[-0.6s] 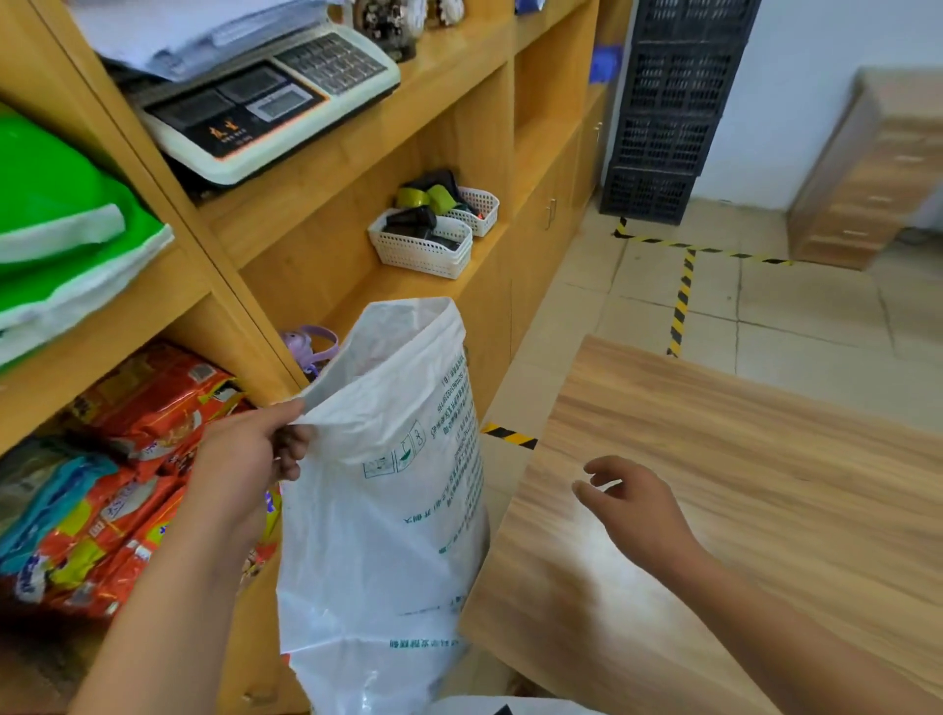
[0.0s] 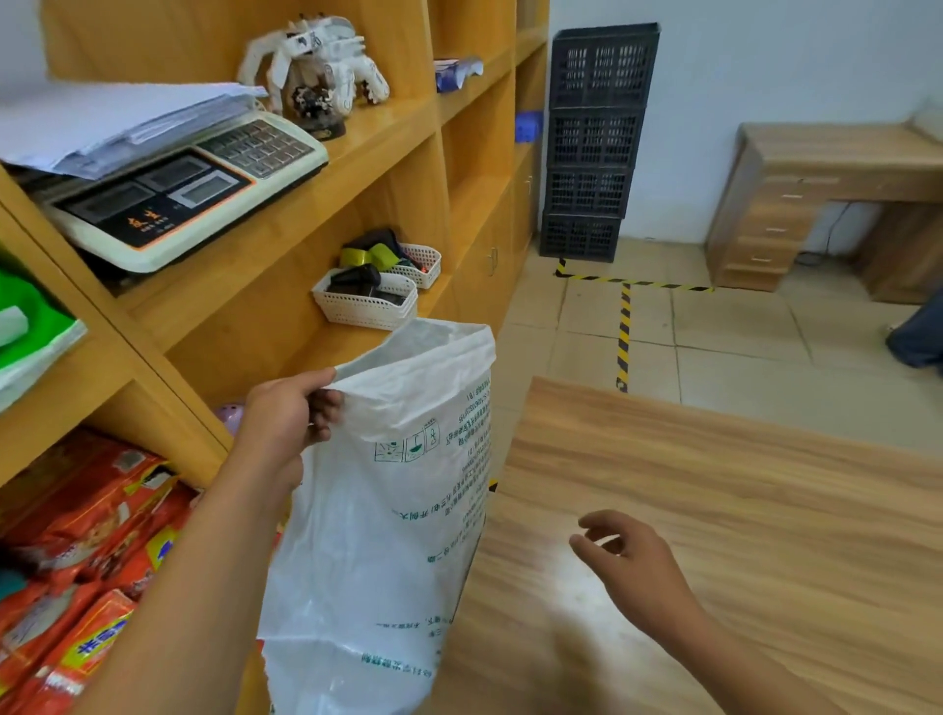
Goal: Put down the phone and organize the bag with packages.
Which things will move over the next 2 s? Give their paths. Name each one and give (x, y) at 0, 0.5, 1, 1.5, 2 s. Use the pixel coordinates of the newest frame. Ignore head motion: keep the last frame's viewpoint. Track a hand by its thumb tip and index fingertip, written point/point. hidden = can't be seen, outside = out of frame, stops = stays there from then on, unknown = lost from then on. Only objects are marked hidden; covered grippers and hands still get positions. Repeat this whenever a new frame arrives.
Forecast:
white woven sack with green print: (386, 516) (421, 541) (421, 590) (411, 577) (428, 519)
left hand: (337, 373)/(340, 388) (395, 475)/(403, 486) (391, 665)/(395, 673) (367, 642)/(365, 655) (404, 483)/(409, 487)
right hand: (572, 537)/(574, 526) (630, 590)/(632, 581) (632, 611)/(634, 601) (573, 591)/(575, 581) (537, 560)/(536, 552)

